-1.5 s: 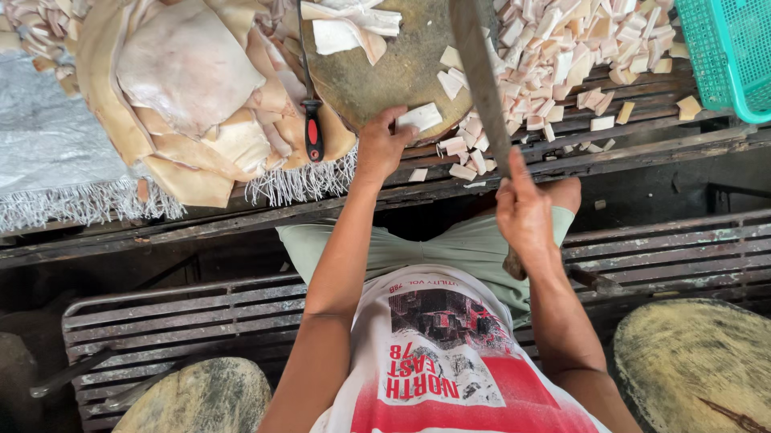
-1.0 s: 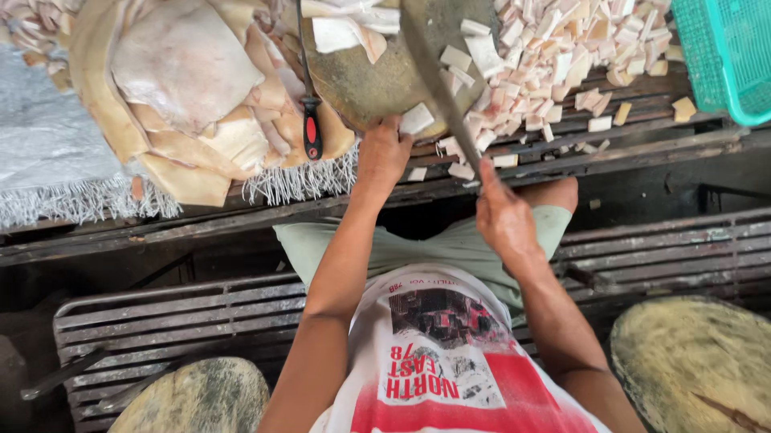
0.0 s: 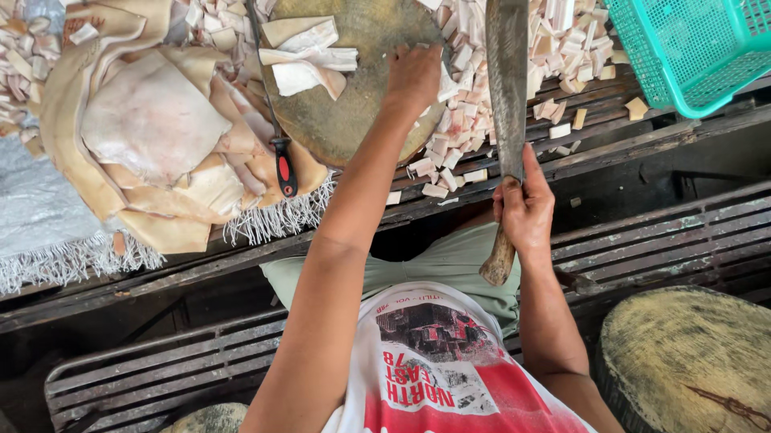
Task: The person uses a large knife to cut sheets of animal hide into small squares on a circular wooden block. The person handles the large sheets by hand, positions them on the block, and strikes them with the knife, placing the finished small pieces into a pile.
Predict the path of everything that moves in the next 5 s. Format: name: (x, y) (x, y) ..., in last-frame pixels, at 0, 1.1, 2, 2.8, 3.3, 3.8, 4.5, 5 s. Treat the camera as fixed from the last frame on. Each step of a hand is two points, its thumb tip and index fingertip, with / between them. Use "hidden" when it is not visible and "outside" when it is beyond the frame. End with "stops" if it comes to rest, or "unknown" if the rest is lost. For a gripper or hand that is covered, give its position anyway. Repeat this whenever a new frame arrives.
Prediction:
large knife: (508, 114) (429, 157) (448, 129) (412, 158) (484, 95) (444, 134) (482, 117) (486, 118)
short white hide strip: (446, 84) (378, 145) (380, 153) hidden hidden hidden hidden hidden
white hide strip: (306, 78) (306, 78) (306, 78) (306, 78) (327, 85) (400, 143) (397, 149) (402, 140)
left hand: (435, 72)/(437, 46) (372, 157)/(363, 149) (385, 166)/(372, 160) (291, 110)/(296, 74) (331, 88)/(323, 75) (398, 131)/(390, 136) (387, 175)/(373, 152) (398, 159)/(384, 136)
right hand: (509, 183)/(527, 146) (462, 223)/(462, 191) (476, 217)/(483, 184) (464, 214)/(456, 183) (497, 159)/(504, 121) (469, 207)/(474, 173) (483, 203)/(494, 175) (489, 199)/(500, 170)

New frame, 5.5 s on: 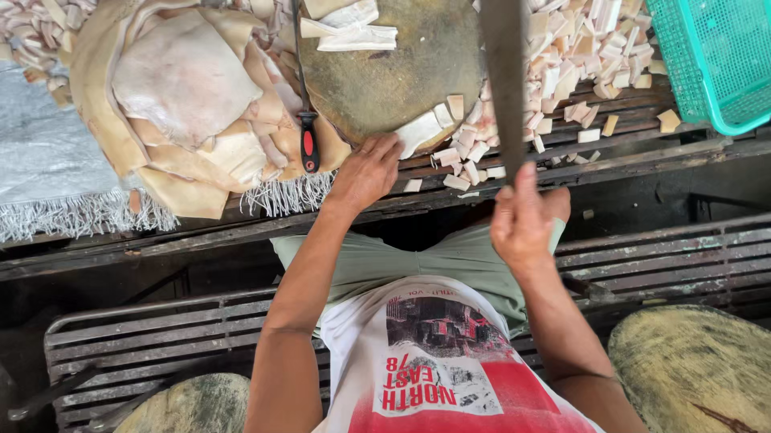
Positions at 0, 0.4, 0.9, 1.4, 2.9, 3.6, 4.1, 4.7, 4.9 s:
large knife: (508, 108) (509, 113) (497, 111) (454, 129) (548, 114) (479, 113) (477, 114) (438, 134) (504, 110)
white hide strip: (358, 40) (358, 40) (358, 40) (358, 40) (426, 123) (422, 129) (427, 132) (419, 130) (421, 131)
left hand: (395, 167)/(399, 145) (391, 157)/(403, 138) (394, 154)/(402, 143) (367, 107)/(371, 94) (391, 148)/(405, 132) (397, 150)/(400, 139) (409, 152)/(410, 140) (409, 143)/(410, 136) (415, 146)/(407, 139)
right hand: (504, 193)/(519, 166) (514, 194)/(529, 166) (509, 196)/(521, 166) (484, 213)/(489, 176) (548, 192)/(572, 157) (491, 193)/(503, 162) (489, 198)/(504, 167) (471, 209)/(468, 168) (516, 196)/(531, 165)

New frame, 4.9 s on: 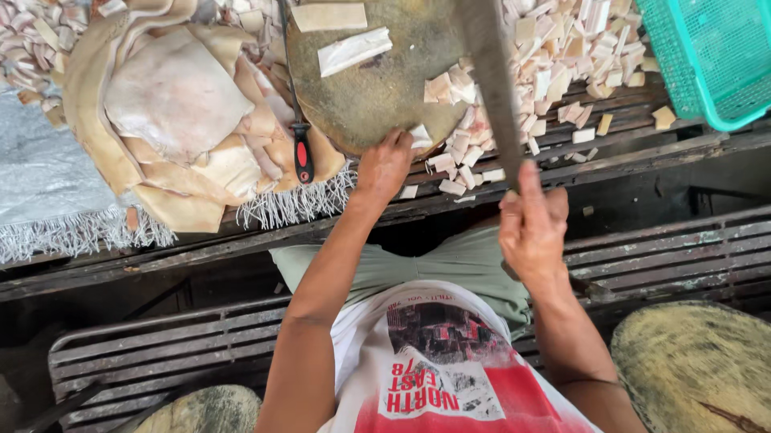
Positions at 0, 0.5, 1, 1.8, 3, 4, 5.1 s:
large knife: (500, 114) (471, 121) (476, 124) (444, 133) (464, 113) (454, 132) (452, 125)
white hide strip: (354, 52) (354, 52) (372, 45) (423, 135) (402, 141) hidden hidden
tan hide strip: (329, 17) (329, 17) (329, 17) (329, 17) (329, 17) (341, 19) (408, 140)
left hand: (414, 152)/(405, 145) (405, 154)/(396, 139) (368, 72)/(355, 41) (384, 168)/(391, 141) (404, 161)/(404, 151) (335, 37)/outside (398, 164)/(399, 138)
right hand: (516, 199)/(529, 168) (496, 207)/(505, 170) (505, 196)/(510, 163) (476, 205)/(474, 166) (496, 198)/(501, 163) (489, 202)/(491, 165) (485, 204)/(489, 168)

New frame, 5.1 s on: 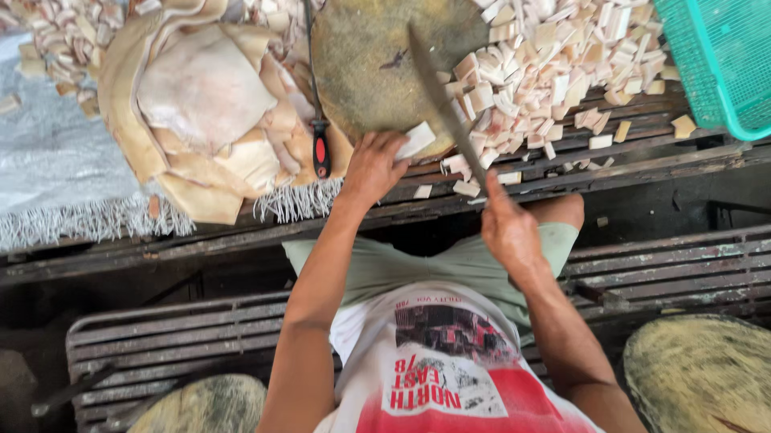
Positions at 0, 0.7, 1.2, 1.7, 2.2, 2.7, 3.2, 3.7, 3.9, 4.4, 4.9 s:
large knife: (455, 126) (518, 117) (515, 119) (452, 132) (520, 54) (446, 75) (253, 95) (258, 87) (301, 82) (485, 84) (506, 126)
pale hide sheet: (202, 88) (202, 88) (202, 88) (202, 88) (202, 88) (202, 88) (202, 88) (191, 96) (182, 96) (332, 37) (421, 99)
left hand: (403, 164)/(404, 139) (399, 163)/(405, 149) (404, 163)/(406, 157) (403, 161)/(401, 155) (486, 92)/(487, 63) (396, 84)/(390, 52) (244, 140)/(201, 101) (219, 134)/(209, 115) (190, 118)/(174, 100) outside (379, 110)/(377, 110)
right hand: (486, 205)/(491, 169) (522, 194)/(535, 164) (516, 201)/(529, 170) (493, 220)/(496, 183) (552, 126)/(557, 88) (457, 122)/(464, 75) (284, 127)/(273, 90) (285, 126)/(278, 92) (320, 121)/(317, 85) (487, 146)/(506, 100) (519, 192)/(532, 152)

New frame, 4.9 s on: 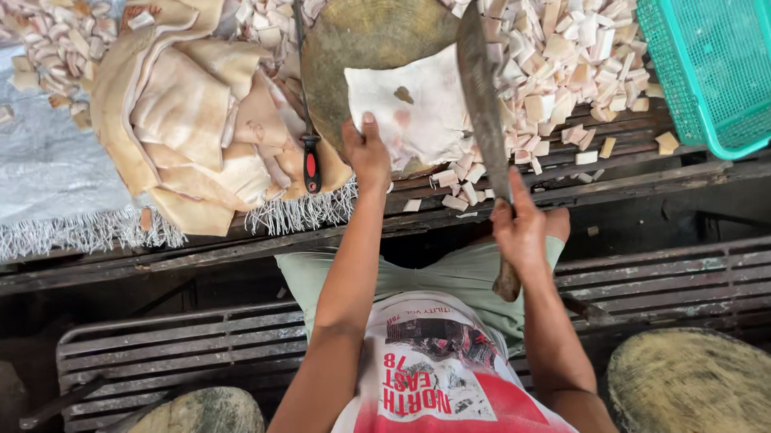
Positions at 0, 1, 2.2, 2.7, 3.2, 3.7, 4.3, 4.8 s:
large knife: (490, 138) (445, 150) (441, 150) (388, 163) (432, 151) (600, 143) (443, 152) (442, 134)
pale hide sheet: (410, 108) (412, 120) (406, 124) (417, 124) (393, 117) (400, 116) (397, 120) (404, 108)
left hand: (368, 118)/(367, 117) (404, 113)/(396, 105) (386, 158)/(383, 157) (345, 188)/(349, 187) (385, 160)/(345, 152) (386, 151)/(373, 149) (384, 168)/(376, 156) (382, 107)/(381, 102)
right hand: (501, 202)/(514, 164) (462, 206)/(467, 173) (457, 203)/(462, 171) (412, 211)/(412, 178) (460, 228)/(465, 193) (541, 224)/(589, 210) (473, 225)/(474, 191) (467, 193)/(466, 159)

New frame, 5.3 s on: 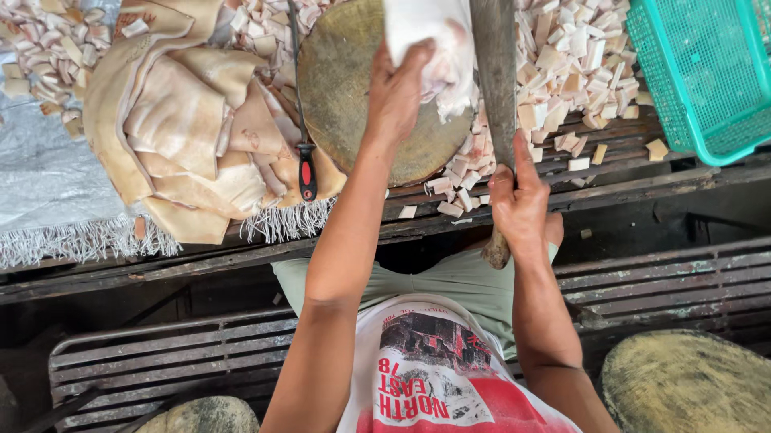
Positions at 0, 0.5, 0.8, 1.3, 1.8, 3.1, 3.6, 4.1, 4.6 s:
large knife: (500, 108) (419, 154) (459, 143) (435, 170) (399, 149) (399, 145) (409, 164) (470, 121) (467, 127)
pale hide sheet: (434, 48) (369, 115) (365, 115) (361, 142) (366, 148) (331, 185) (288, 99) (403, 114) (414, 109)
cut-off hide section: hidden hidden hidden hidden hidden (410, 123) (413, 115) (471, 71) (477, 80)
left hand: (430, 48)/(419, 27) (354, 150)/(342, 136) (350, 147)/(342, 134) (352, 180)/(337, 154) (361, 192)/(357, 180) (331, 202)/(335, 192) (298, 122)/(297, 101) (438, 155)/(426, 140) (401, 113)/(373, 95)
right hand: (505, 173)/(520, 132) (461, 225)/(455, 192) (488, 223)/(494, 198) (481, 253)/(477, 216) (437, 221)/(434, 186) (436, 211)/(433, 175) (445, 220)/(439, 186) (497, 182)/(496, 151) (487, 197)/(492, 161)

